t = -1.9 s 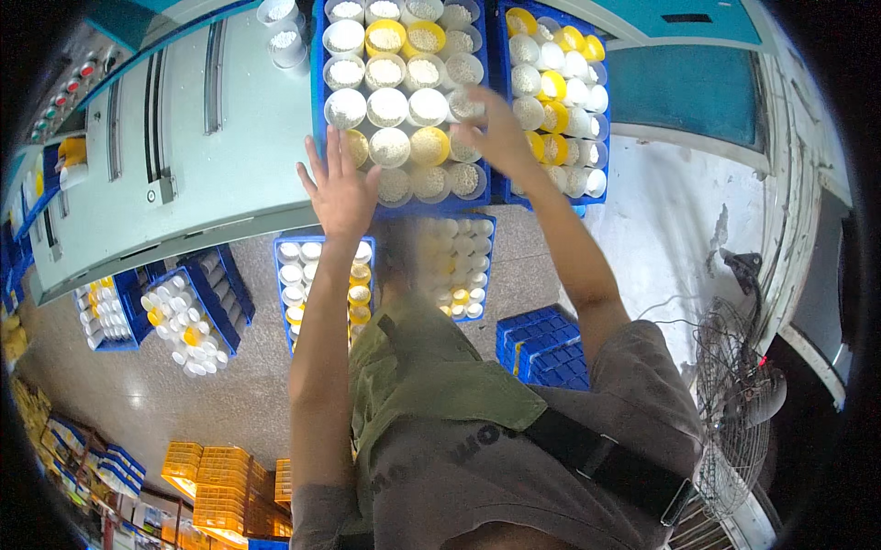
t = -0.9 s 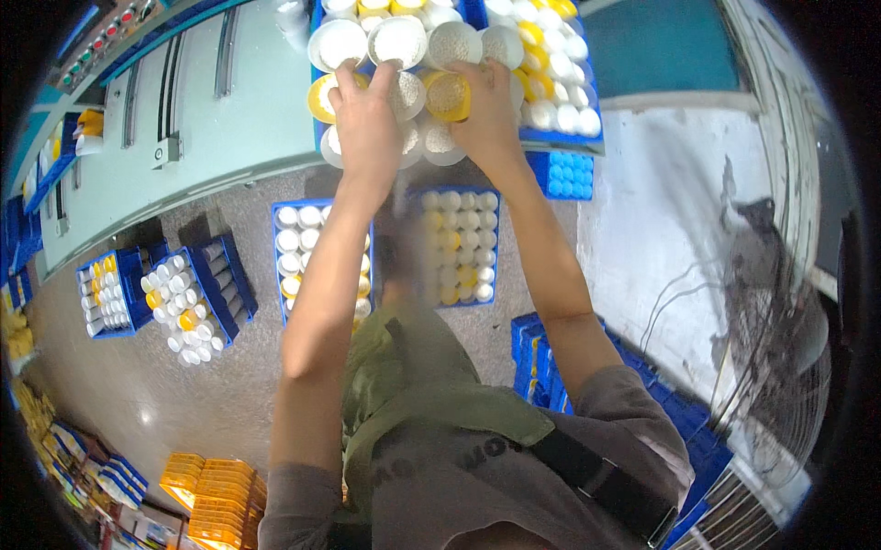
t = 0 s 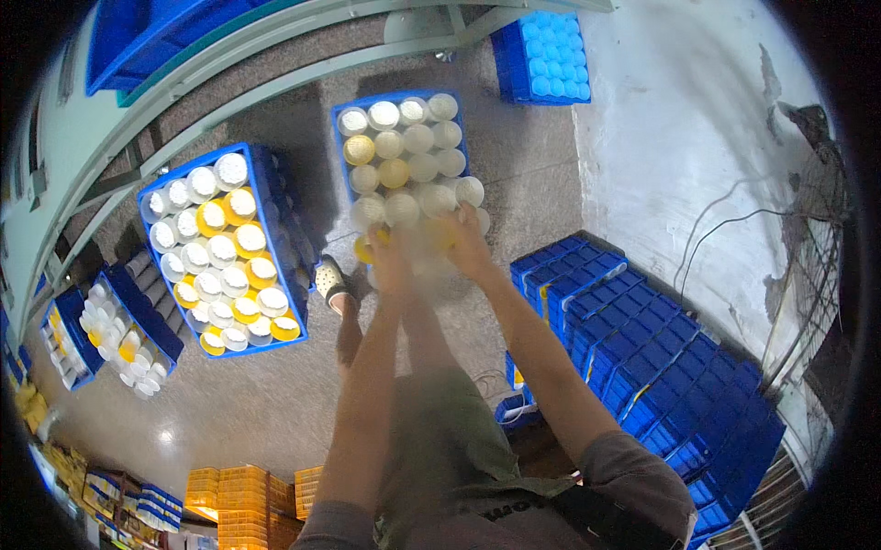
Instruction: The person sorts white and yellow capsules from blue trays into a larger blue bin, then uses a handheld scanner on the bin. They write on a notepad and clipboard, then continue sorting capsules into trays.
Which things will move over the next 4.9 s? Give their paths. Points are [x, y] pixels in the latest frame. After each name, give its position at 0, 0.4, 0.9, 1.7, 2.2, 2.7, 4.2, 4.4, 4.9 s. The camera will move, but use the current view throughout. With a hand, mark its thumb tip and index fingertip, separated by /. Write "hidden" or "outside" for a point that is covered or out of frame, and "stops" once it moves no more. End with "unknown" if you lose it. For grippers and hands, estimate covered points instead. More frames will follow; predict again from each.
bunch of white and yellow filled cups: hidden hidden hidden hidden [421, 204] [403, 151] [386, 135] stops
bunch of white and yellow filled cups: outside outside outside outside outside outside outside [557, 143] [429, 238]
right hand: [449, 242]/[444, 215] [446, 242]/[443, 211] outside unknown

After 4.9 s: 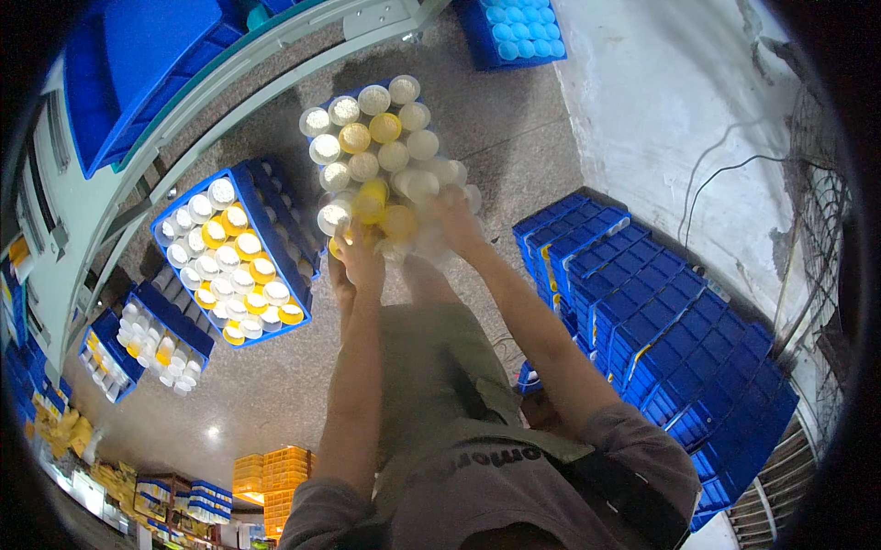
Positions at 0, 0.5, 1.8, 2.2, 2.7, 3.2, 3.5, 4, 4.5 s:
bunch of white and yellow filled cups: hidden hidden hidden [437, 121] [370, 133] stops
blue plastic tray: [145, 62] [145, 62] [145, 62] [145, 62] [145, 62] [145, 62] [137, 36] [186, 346] [376, 499]
blue plastic tray: outside outside outside outside outside outside outside [439, 47] [283, 398]
left hand: [381, 250]/[358, 216] [397, 243]/[386, 196] unknown

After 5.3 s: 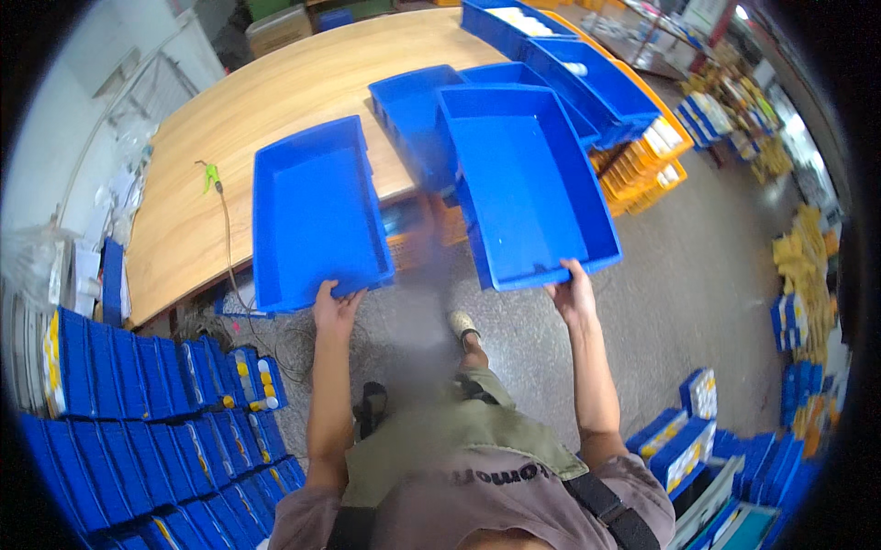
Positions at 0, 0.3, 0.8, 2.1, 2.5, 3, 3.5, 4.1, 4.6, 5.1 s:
blue plastic tray: [317, 210] [352, 155] [276, 163] [276, 163] [276, 163] [276, 163] [276, 163] [276, 163] hidden hidden
blue plastic tray: [526, 183] [454, 107] [438, 98] hidden hidden hidden hidden hidden hidden hidden
green air blow gun: [211, 176] [211, 176] [211, 176] [221, 233] [205, 212] [302, 373] [297, 397] [252, 397] [271, 402] [279, 434]
blue tray of empty cups: hidden hidden [61, 362] hidden [118, 441] [285, 491] [330, 524] [329, 508] [336, 490] [339, 475]
left hand: [335, 281]/[336, 276] [365, 220]/[374, 227] [258, 291]/[238, 302] unknown
right hand: [562, 260]/[557, 253] [500, 148]/[493, 156] [443, 227]/[438, 236] [205, 245]/[205, 243] [190, 244]/[196, 255] [283, 398]/[270, 391] [285, 422]/[271, 406] [245, 409]/[239, 399] [258, 415]/[251, 410] [265, 442]/[252, 437]

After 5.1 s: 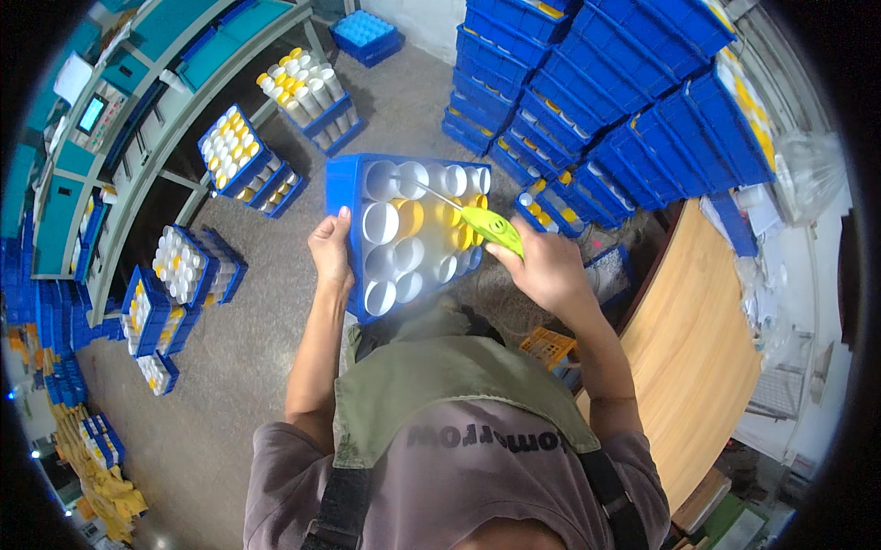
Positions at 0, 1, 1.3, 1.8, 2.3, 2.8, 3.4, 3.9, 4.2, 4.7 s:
green air blow gun: [491, 228] [514, 186] [445, 140] [381, 137] [415, 92] [395, 49] [367, 2] [363, 24] [375, 41] [400, 84]
blue tray of empty cups: [409, 231] [373, 223] [341, 175] [314, 117] [305, 75] [290, 57] [259, 50] [213, 67] [210, 63] [202, 57]
left hand: [343, 209]/[347, 230] [288, 225]/[298, 237] [280, 179]/[287, 191] [273, 117]/[278, 126] [250, 87]/[260, 86] [230, 72]/[238, 70] [203, 72]/[211, 69] [193, 112]/[200, 103] [214, 80]/[223, 82] [326, 64]/[329, 71]
right hand: [490, 250]/[509, 234] [507, 196]/[523, 210] [440, 149]/[459, 154] [379, 138]/[405, 132] [412, 97]/[434, 98] [396, 47]/[409, 53] [360, 6]/[377, 8] [354, 28]/[367, 32] [365, 45]/[381, 48] [389, 93]/[415, 82]

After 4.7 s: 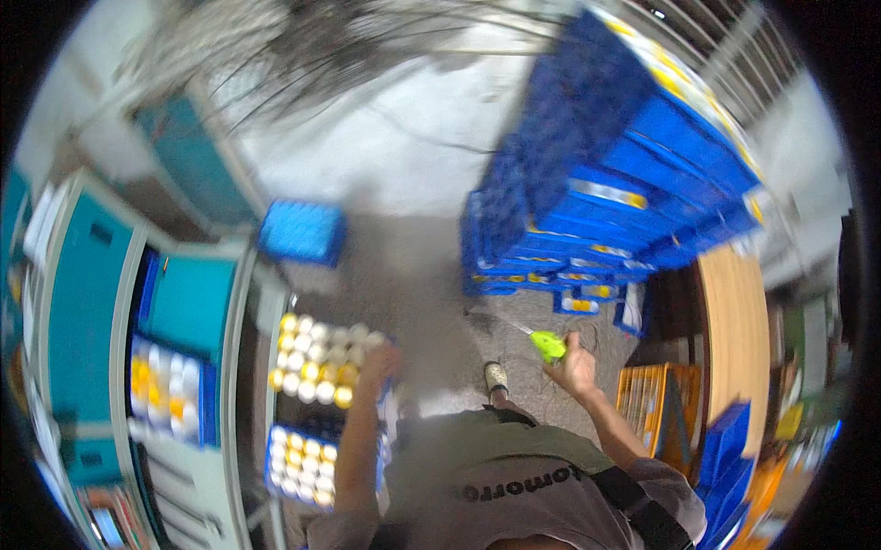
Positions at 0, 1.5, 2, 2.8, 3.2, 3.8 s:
green air blow gun: [548, 345] [636, 342] [595, 474] [656, 368] [656, 398] [649, 430]
blue tray of empty cups: hidden [515, 362] [501, 470] [578, 423] [591, 427] [592, 443]
left hand: [385, 341]/[390, 344] [439, 506]/[439, 468] [472, 515]/[469, 503] [534, 501]/[530, 481] [551, 489]/[549, 472] [565, 470]/[572, 471]
right hand: [548, 362]/[568, 339] [629, 358]/[627, 352] [605, 480]/[601, 463] [659, 379]/[660, 371] [661, 410]/[657, 397] [657, 439]/[655, 421]

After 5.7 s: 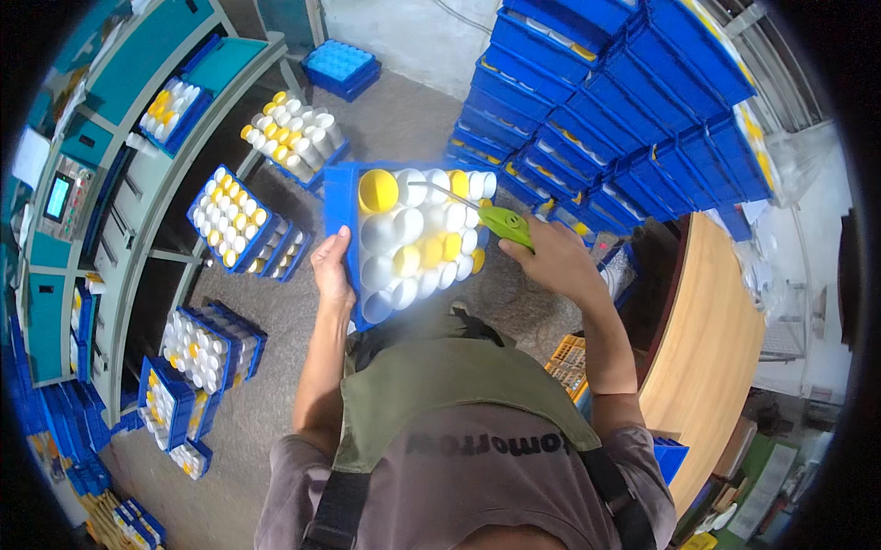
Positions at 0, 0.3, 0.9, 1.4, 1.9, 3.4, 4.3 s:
green air blow gun: [505, 225] [467, 232] [503, 252] [546, 164] [511, 155] [414, 234] [314, 260]
blue tray of empty cups: [410, 236] [403, 231] [393, 202] [375, 176] [311, 147] [219, 57] [219, 57]
left hand: [343, 230]/[356, 236] [343, 214]/[354, 220] [313, 181]/[329, 179] [280, 165]/[298, 160] [230, 183]/[240, 171] [271, 350]/[275, 355] [94, 220]/[79, 216]
right hand: [509, 245]/[526, 230] [469, 252]/[489, 237] [502, 268]/[522, 260] [544, 174]/[559, 174] [510, 165]/[516, 160] [404, 242]/[415, 244] [303, 275]/[321, 269]

